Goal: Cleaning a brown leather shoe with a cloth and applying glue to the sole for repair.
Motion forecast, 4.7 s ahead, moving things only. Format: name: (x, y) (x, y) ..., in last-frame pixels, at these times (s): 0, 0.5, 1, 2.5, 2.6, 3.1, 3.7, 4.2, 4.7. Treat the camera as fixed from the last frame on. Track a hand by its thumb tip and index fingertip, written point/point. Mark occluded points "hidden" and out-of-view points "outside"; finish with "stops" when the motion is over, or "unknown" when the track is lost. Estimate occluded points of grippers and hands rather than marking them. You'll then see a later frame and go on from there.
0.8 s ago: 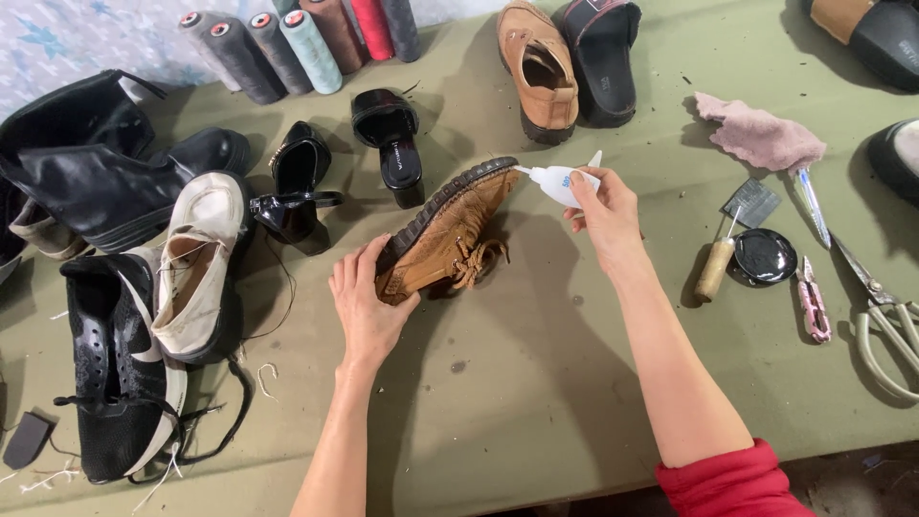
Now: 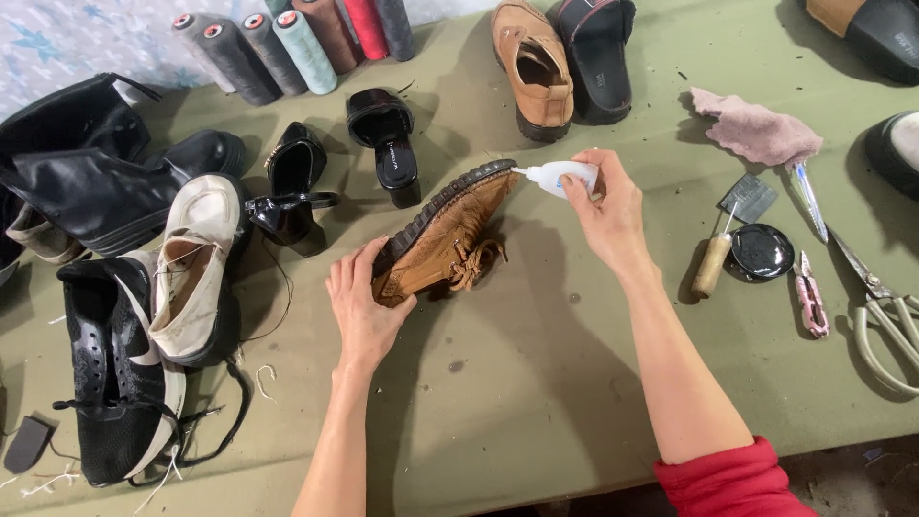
brown leather lace-up shoe: (445, 234) (444, 234) (444, 234) (444, 235) (442, 232) (410, 212) (425, 250) (442, 255) (439, 252)
white glue bottle: (560, 177) (559, 177) (558, 176) (559, 177) (558, 178) (575, 161) (559, 171) (582, 170) (579, 171)
left hand: (407, 301)/(383, 241) (409, 301)/(384, 242) (408, 300)/(383, 241) (408, 300)/(382, 241) (406, 299)/(379, 241) (384, 289)/(355, 238) (394, 285)/(412, 280) stops
right hand: (568, 177)/(578, 165) (565, 181)/(575, 165) (561, 181)/(572, 165) (565, 181)/(575, 165) (575, 177)/(577, 171) (597, 152)/(587, 156) (582, 162)/(574, 162) (603, 152)/(589, 163) (600, 153)/(586, 163)

